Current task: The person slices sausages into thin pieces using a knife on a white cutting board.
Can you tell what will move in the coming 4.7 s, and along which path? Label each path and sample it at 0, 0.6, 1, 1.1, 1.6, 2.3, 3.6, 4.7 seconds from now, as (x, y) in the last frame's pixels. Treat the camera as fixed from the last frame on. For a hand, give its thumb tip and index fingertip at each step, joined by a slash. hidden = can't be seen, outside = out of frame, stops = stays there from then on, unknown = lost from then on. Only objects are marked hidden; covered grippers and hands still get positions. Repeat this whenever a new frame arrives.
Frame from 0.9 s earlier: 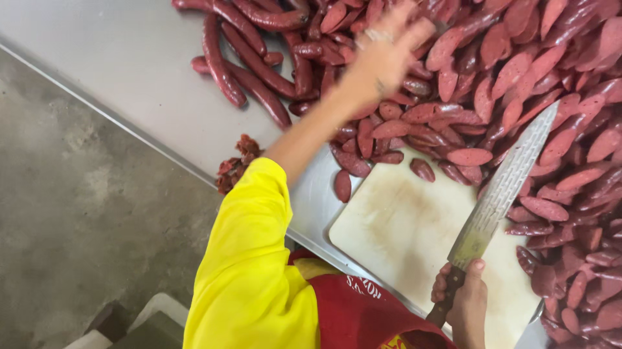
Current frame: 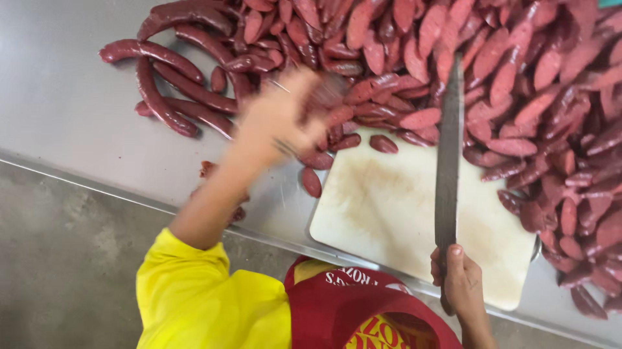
large kitchen knife: (448, 179) (430, 265) (429, 229) (436, 244) (480, 259) (444, 215) (468, 274) (387, 213)
long dark red sausage: (321, 99) (354, 229) (356, 235) (357, 236) (358, 236) (366, 237) (368, 215) (363, 218)
left hand: (317, 124)/(307, 91) (416, 235)/(399, 221) (417, 243)/(402, 227) (419, 244)/(405, 227) (432, 229)/(439, 220) (371, 259)/(373, 237) (411, 241)/(410, 232) (393, 239)/(392, 228)
right hand: (458, 245)/(434, 260) (454, 326)/(465, 340) (450, 280)/(448, 291) (462, 293)/(453, 316) (495, 304)/(469, 324) (469, 265)/(453, 290) (529, 324)/(542, 335) (436, 258)/(444, 274)

